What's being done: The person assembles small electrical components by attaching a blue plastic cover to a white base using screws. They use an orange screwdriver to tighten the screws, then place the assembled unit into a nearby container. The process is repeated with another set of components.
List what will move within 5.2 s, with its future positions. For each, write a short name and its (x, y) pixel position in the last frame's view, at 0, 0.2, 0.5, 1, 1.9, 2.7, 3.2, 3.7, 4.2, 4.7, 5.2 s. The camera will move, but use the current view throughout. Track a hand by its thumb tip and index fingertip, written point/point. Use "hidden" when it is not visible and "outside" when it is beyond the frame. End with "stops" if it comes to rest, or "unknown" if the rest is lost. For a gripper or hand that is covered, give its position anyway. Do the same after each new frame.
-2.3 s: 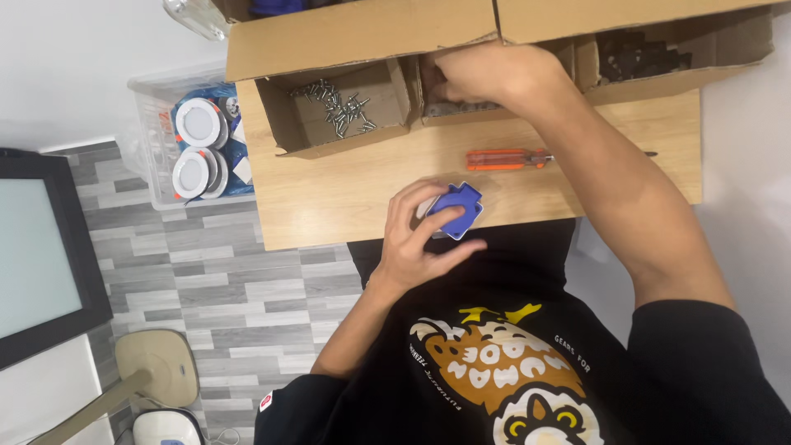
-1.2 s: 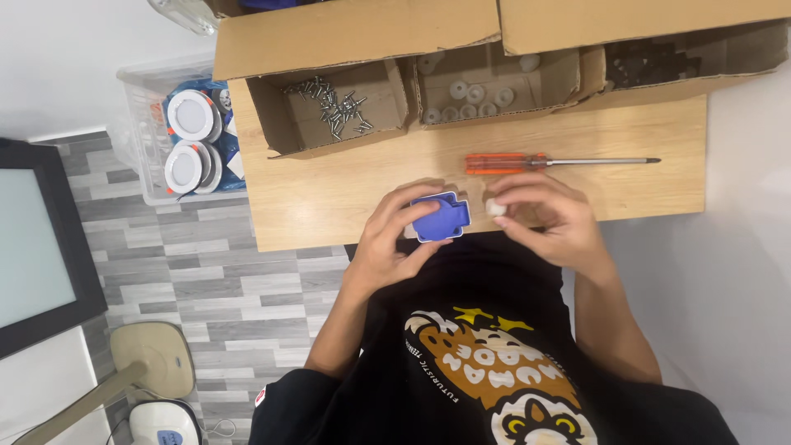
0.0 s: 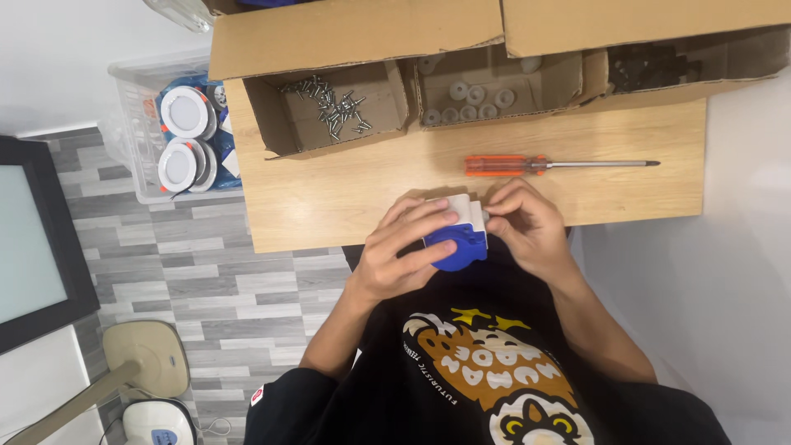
orange screwdriver: (548, 164) (548, 164) (548, 164) (548, 164) (627, 166) (409, 106) (462, 117) (576, 194) (599, 196) (597, 177) (596, 173)
small metal screw: hidden hidden hidden hidden hidden hidden (301, 108) (365, 167) (389, 184) (390, 190) (396, 191)
left hand: (459, 251)/(462, 249) (464, 261)/(477, 265) (454, 259)/(458, 253) (465, 259)/(476, 268) (462, 240)/(454, 212) (461, 239)/(456, 205) (469, 247)/(450, 202) (385, 185)/(358, 156) (393, 181)/(387, 174) (393, 193)/(388, 191) (397, 197)/(394, 197)
right hand: (483, 220)/(484, 209) (497, 208)/(489, 229) (491, 257)/(491, 211) (495, 201)/(490, 234) (585, 178)/(635, 151) (406, 122)/(439, 99) (480, 143)/(549, 136) (622, 225)/(737, 221) (661, 222)/(788, 224) (675, 198)/(768, 164) (671, 187)/(764, 148)

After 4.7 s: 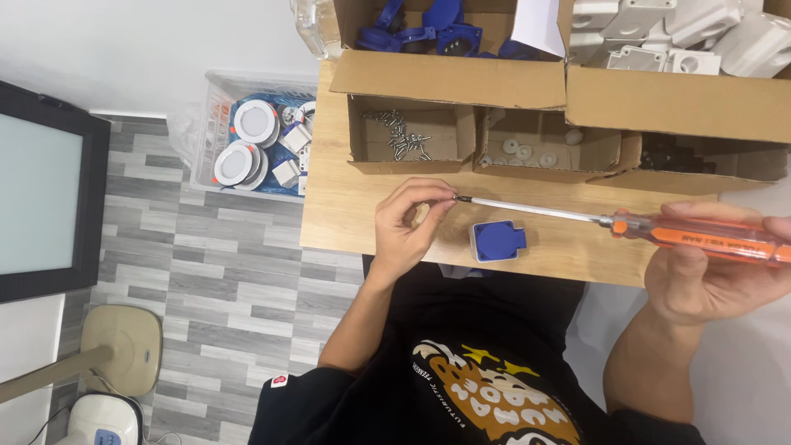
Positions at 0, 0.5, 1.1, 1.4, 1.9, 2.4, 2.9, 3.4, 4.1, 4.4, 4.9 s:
orange screwdriver: (624, 225) (623, 223) (677, 251) (652, 255) (619, 249) (618, 243) (613, 260) (609, 256) (604, 263) (612, 267) (602, 264)
small metal screw: (452, 198) (455, 201) (507, 247) (517, 252) (517, 239) (515, 242) (516, 245) (515, 239) hidden hidden hidden
left hand: (453, 202)/(451, 198) (455, 206)/(454, 204) (507, 263)/(502, 221) (507, 266)/(522, 241) (500, 266)/(520, 240) stops
right hand: (692, 244)/(769, 224) (689, 237)/(766, 213) (772, 254)/(735, 209) (684, 261)/(702, 215) (639, 276)/(693, 214) (563, 248)/(669, 185) (654, 235)/(584, 244) (620, 281)/(639, 229) (545, 281)/(641, 246) (643, 283)/(592, 234) (542, 268)/(634, 254)

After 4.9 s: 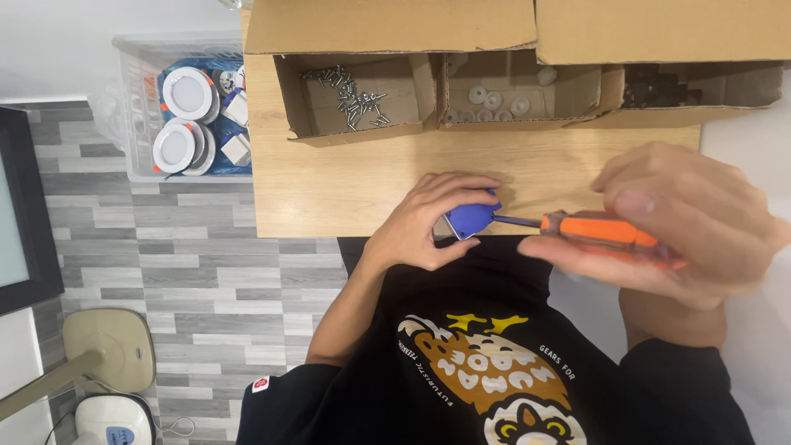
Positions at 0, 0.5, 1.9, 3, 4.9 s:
orange screwdriver: (586, 229) (581, 245) (570, 230) (578, 243) (568, 114)
left hand: (479, 240)/(494, 205) (481, 239)/(496, 204) (481, 238)/(496, 204) (481, 239)/(496, 205) (488, 241)/(490, 187)
right hand: (520, 241)/(622, 218) (574, 271)/(605, 225) (508, 262)/(590, 210) (594, 245)/(589, 229) (646, 118)/(637, 87)

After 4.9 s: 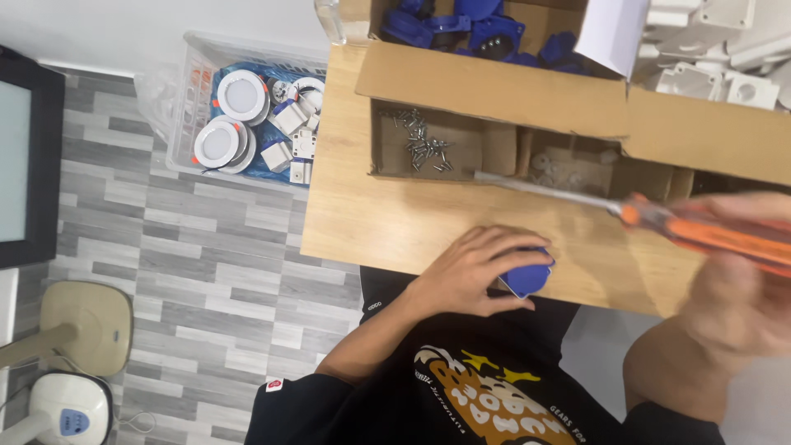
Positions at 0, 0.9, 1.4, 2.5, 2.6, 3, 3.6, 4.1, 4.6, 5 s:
orange screwdriver: (643, 214) (607, 170) (653, 249) (671, 392) (671, 376) (661, 342) (672, 302) (710, 314) (727, 305) (724, 309)
small metal screw: hidden (462, 144) (481, 183) (461, 334) (465, 326) (474, 306) (492, 295) (535, 291) (573, 273) (591, 285)
left hand: (535, 310)/(548, 260) (532, 315)/(547, 260) (503, 294)/(496, 253) (461, 307)/(460, 302) (462, 308)/(460, 301) (468, 303)/(464, 298) (487, 297)/(485, 300) (513, 312)/(547, 292) (551, 303)/(544, 248) (543, 300)/(557, 252)
right hand: (725, 239)/(713, 205) (664, 191)/(742, 166) (717, 285)/outside (760, 434)/outside (764, 420)/outside (748, 377)/outside (754, 321)/outside outside/(788, 283) outside/(790, 277) (767, 328)/outside

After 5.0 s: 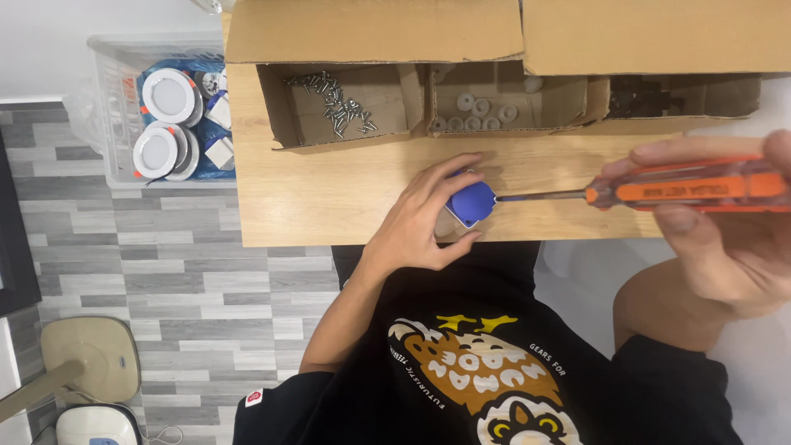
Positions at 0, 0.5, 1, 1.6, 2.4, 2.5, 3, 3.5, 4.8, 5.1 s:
orange screwdriver: (624, 192) (614, 182) (613, 202) (614, 199) (604, 197) (601, 195) (612, 213) (607, 203) (599, 222) (601, 216)
small metal screw: (497, 199) (499, 199) (504, 200) (505, 200) (508, 201) (507, 201) (512, 206) (511, 204) hidden hidden
right hand: (676, 204)/(769, 144) (582, 198)/(677, 117) (634, 219)/(645, 161) (535, 205)/(661, 155) (549, 205)/(634, 163) (533, 206)/(631, 167) (600, 236)/(648, 182) (556, 245)/(641, 163) (610, 239)/(620, 204) (541, 234)/(604, 181)

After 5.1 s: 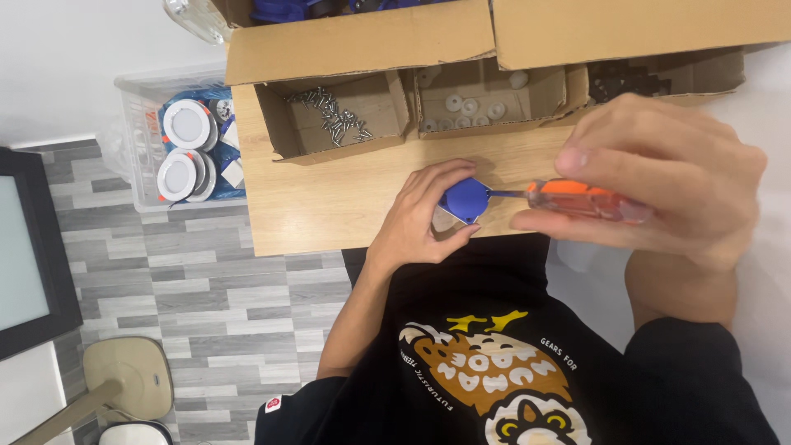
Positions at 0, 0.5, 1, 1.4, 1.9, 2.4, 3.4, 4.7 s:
blue and white socket unit: (462, 203) (463, 203) (464, 203) (464, 203) (466, 203) (466, 203) (451, 217) (452, 206)
orange screwdriver: (569, 198) (569, 214) (558, 194) (564, 206) (556, 190) (550, 196) (544, 125) (433, 88)
left hand: (479, 227)/(474, 175) (479, 227)/(475, 175) (478, 226)/(476, 175) (480, 227)/(476, 175) (481, 226)/(477, 175) (482, 228)/(477, 176) (478, 243)/(462, 193) (482, 233)/(456, 173)
right hand: (517, 220)/(566, 165) (589, 222)/(553, 199) (494, 230)/(551, 164) (563, 220)/(555, 181) (516, 224)/(549, 157) (504, 219)/(540, 169) (622, 146)/(602, 94) (461, 104)/(520, 63)

